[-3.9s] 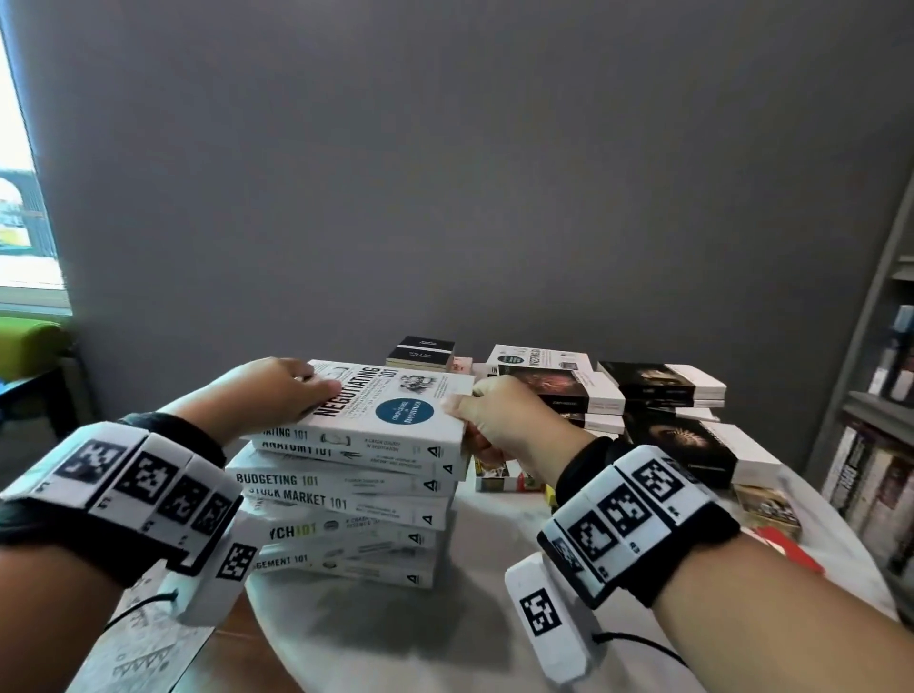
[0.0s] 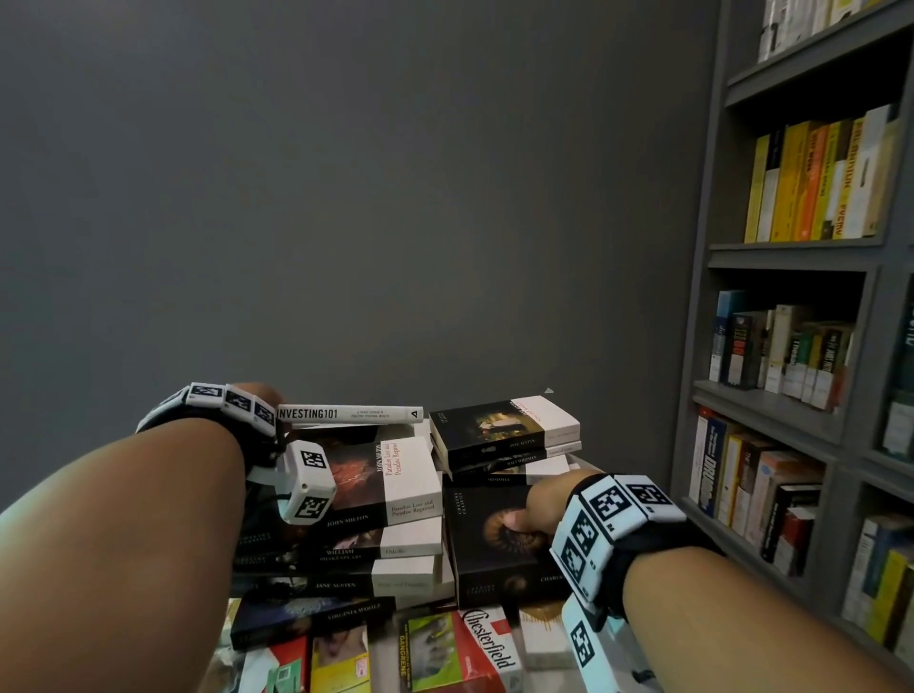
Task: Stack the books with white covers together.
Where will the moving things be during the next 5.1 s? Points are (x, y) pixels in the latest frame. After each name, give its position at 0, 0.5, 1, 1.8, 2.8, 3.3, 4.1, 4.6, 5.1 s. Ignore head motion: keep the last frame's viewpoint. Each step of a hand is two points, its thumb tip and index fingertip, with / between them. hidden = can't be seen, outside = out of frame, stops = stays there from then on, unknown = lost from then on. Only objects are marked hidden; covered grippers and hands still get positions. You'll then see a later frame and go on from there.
white Investing 101 book: hidden hidden (305, 254) outside outside outside outside outside outside
white Negotiating 101 book: hidden hidden outside outside outside (155, 654) (214, 644) (208, 629) (241, 616)
right hand: (503, 510)/(537, 515) (515, 456)/(533, 472) (465, 262)/(431, 347) unknown

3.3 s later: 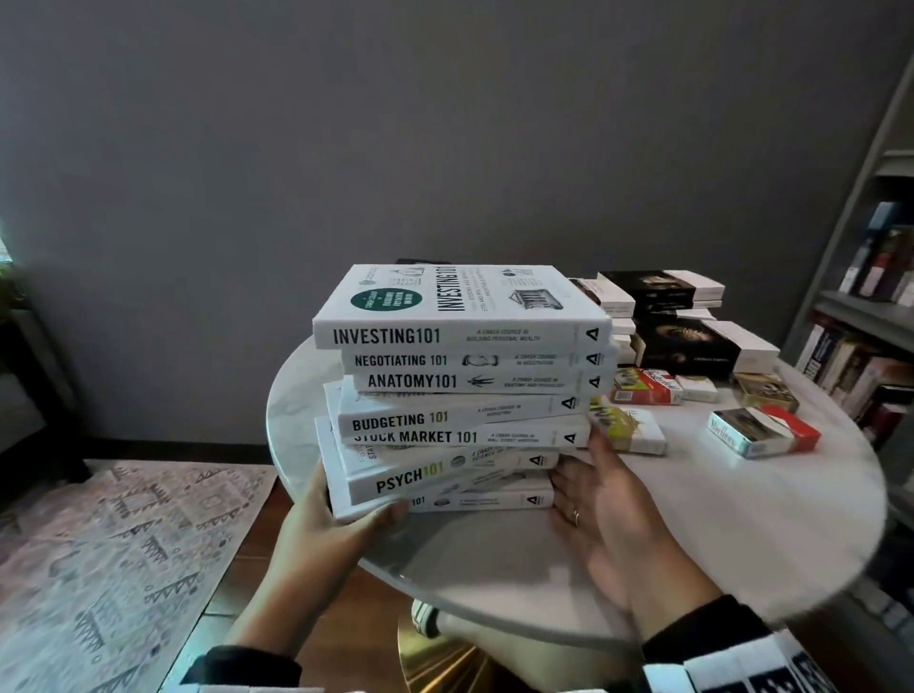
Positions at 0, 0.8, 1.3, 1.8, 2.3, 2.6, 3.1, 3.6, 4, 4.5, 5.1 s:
white Investing 101 book: (460, 303) (513, 312) (504, 309) (517, 309) (522, 311) (520, 312) (527, 314) (528, 312) (523, 313) (526, 312) (532, 315)
white Negotiating 101 book: (474, 360) (506, 359) (496, 356) (510, 355) (514, 360) (510, 364) (514, 366) (515, 367) (512, 368) (517, 369) (520, 370)
stack of white 101 books: (460, 439) (498, 451) (492, 447) (503, 443) (505, 445) (503, 448) (506, 450) (508, 451) (505, 451) (509, 453) (513, 455)
left hand: (415, 507)/(381, 454) (448, 560)/(420, 482) (439, 526)/(426, 507) (424, 497)/(422, 489) (426, 516)/(421, 504) (429, 516)/(422, 482) (434, 523)/(444, 496) (454, 524)/(412, 438) (445, 528)/(437, 454) (444, 527)/(439, 467) (479, 538)/(450, 442)
right hand: (588, 424)/(522, 439) (569, 521)/(574, 490) (570, 517)/(575, 494) (574, 517)/(590, 489) (579, 516)/(588, 489) (581, 519)/(589, 492) (591, 520)/(600, 498) (580, 525)/(593, 499) (569, 536)/(585, 456) (571, 533)/(582, 454) (571, 540)/(581, 448)

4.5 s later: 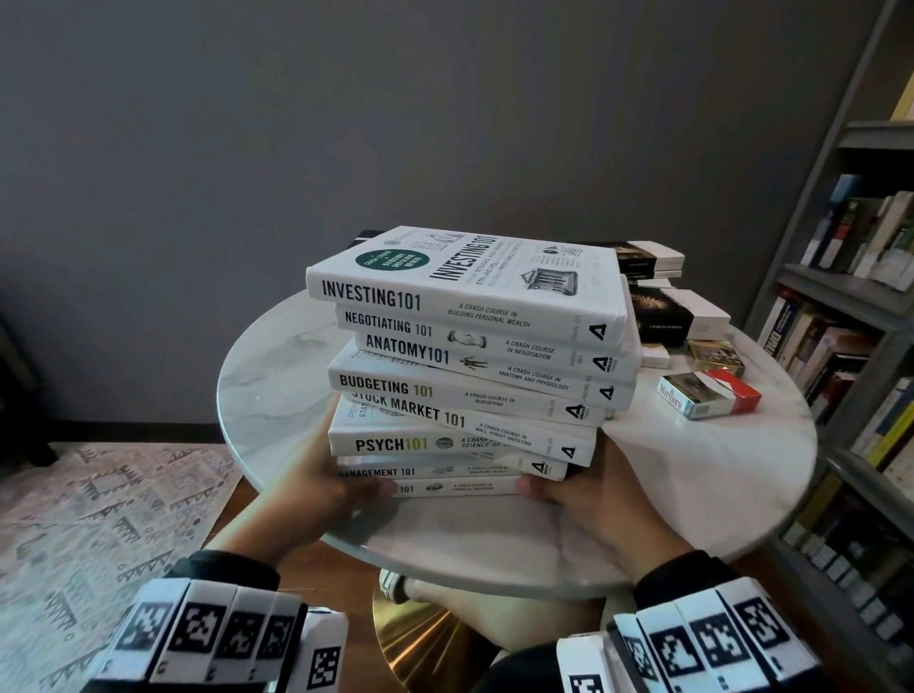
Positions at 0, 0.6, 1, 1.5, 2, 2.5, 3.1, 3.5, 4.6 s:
white Investing 101 book: (470, 274) (471, 276) (472, 276) (470, 277) (467, 276) (450, 278) (458, 278) (458, 278) (440, 271)
white Negotiating 101 book: (477, 339) (478, 339) (479, 338) (485, 341) (482, 341) (467, 342) (474, 342) (474, 342) (449, 331)
stack of white 101 books: (466, 420) (467, 421) (466, 420) (471, 424) (468, 424) (457, 426) (458, 426) (458, 427) (443, 417)
left hand: (389, 489)/(386, 432) (410, 494)/(393, 406) (402, 498)/(376, 408) (400, 478)/(372, 430) (405, 480)/(387, 405) (394, 468)/(390, 428) (380, 468)/(383, 435) (385, 482)/(381, 434) (358, 442)/(361, 446)
right hand: (508, 490)/(528, 416) (503, 494)/(527, 410) (519, 482)/(526, 410) (514, 469)/(519, 427) (506, 458)/(511, 415) (495, 459)/(501, 419) (510, 455)/(508, 423) (513, 454)/(511, 420) (509, 442)/(515, 395)

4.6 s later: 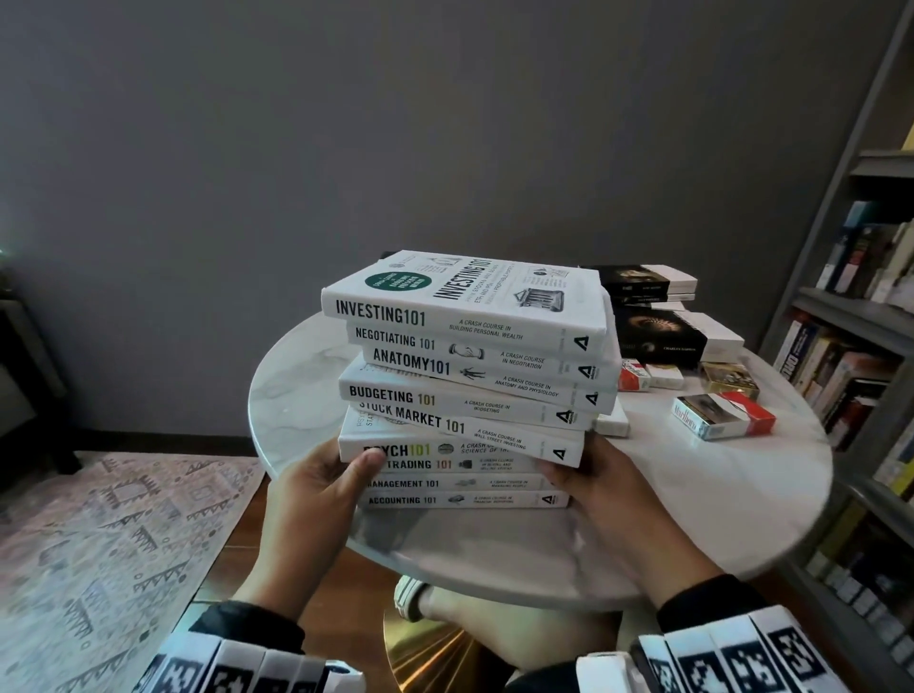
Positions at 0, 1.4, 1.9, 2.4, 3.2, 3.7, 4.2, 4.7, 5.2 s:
left hand: (386, 453)/(390, 457) (425, 475)/(412, 406) (427, 481)/(414, 412) (426, 472)/(418, 417) (424, 479)/(422, 432) (422, 480)/(421, 429) (427, 474)/(423, 428) (424, 454)/(406, 391) (418, 434)/(378, 412)
right hand: (529, 457)/(534, 412) (514, 468)/(507, 406) (518, 463)/(509, 403) (513, 465)/(502, 405) (519, 465)/(499, 411) (504, 472)/(493, 414) (508, 477)/(494, 416) (542, 482)/(542, 400) (566, 426)/(560, 410)

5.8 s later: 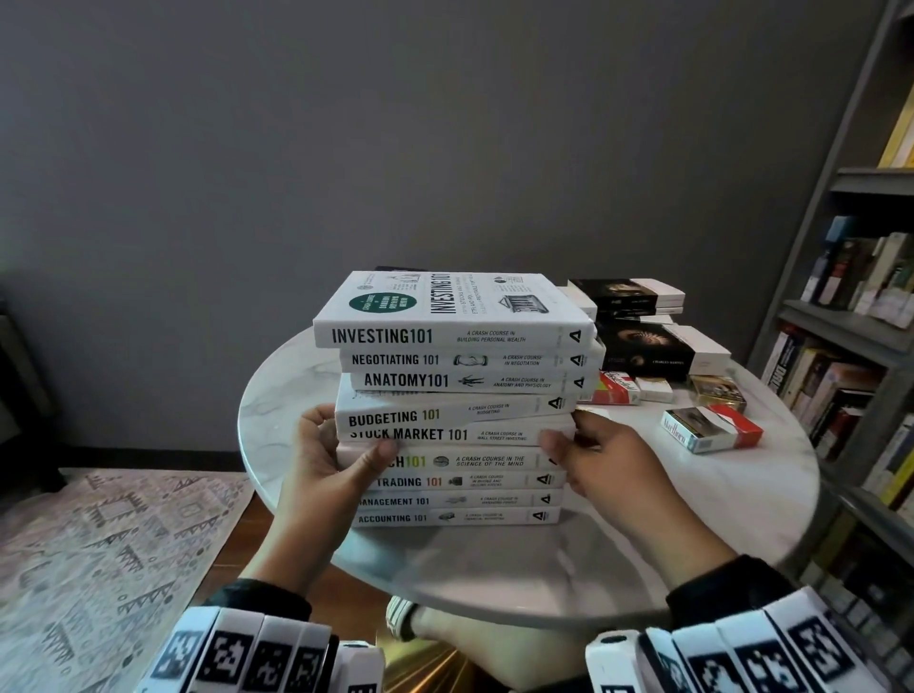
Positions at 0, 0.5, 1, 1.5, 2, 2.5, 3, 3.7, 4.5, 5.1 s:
left hand: (403, 457)/(361, 410) (409, 482)/(403, 419) (405, 454)/(398, 432) (402, 444)/(393, 429) (409, 472)/(409, 409) (405, 474)/(414, 409) (374, 395)/(408, 401) (385, 407)/(402, 421) (395, 434)/(363, 384) (376, 424)/(380, 418)
right hand: (533, 428)/(535, 420) (513, 479)/(502, 412) (507, 464)/(499, 421) (508, 462)/(499, 422) (508, 471)/(504, 413) (518, 478)/(503, 415) (546, 403)/(507, 423) (548, 389)/(505, 416) (549, 407)/(535, 382) (534, 420)/(543, 413)

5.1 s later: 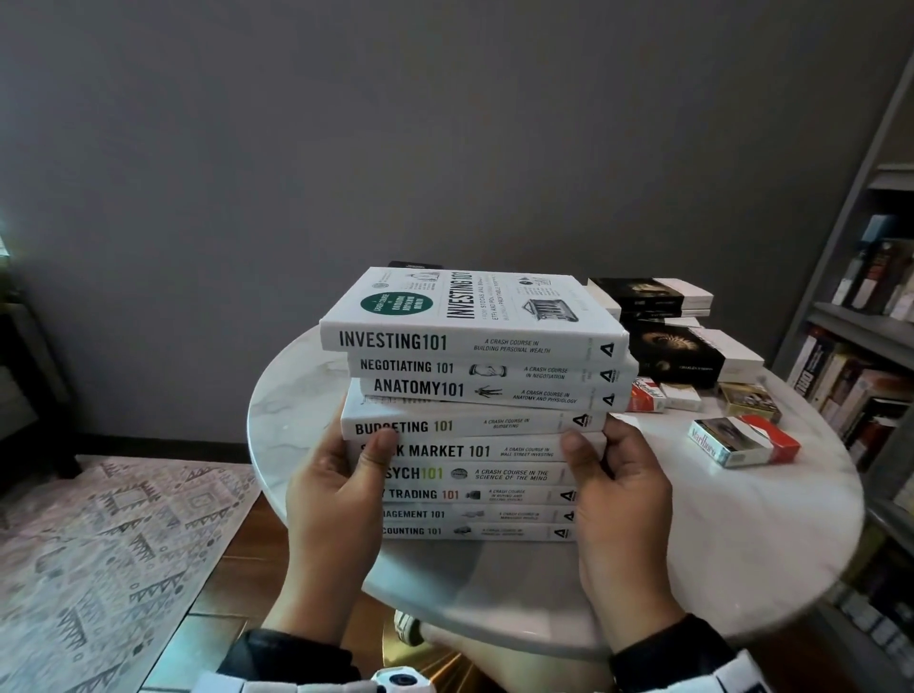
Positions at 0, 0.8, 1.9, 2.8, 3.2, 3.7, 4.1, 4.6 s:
left hand: (390, 433)/(394, 426) (416, 428)/(373, 371) (434, 449)/(411, 391) (435, 450)/(423, 408) (429, 453)/(422, 405) (424, 432)/(404, 369) (434, 405)/(403, 385) (396, 403)/(398, 385)
right hand: (559, 432)/(570, 425) (542, 426)/(573, 387) (538, 443)/(540, 387) (544, 442)/(529, 389) (540, 448)/(531, 391) (559, 411)/(569, 355) (558, 406)/(556, 354) (561, 396)/(552, 362)

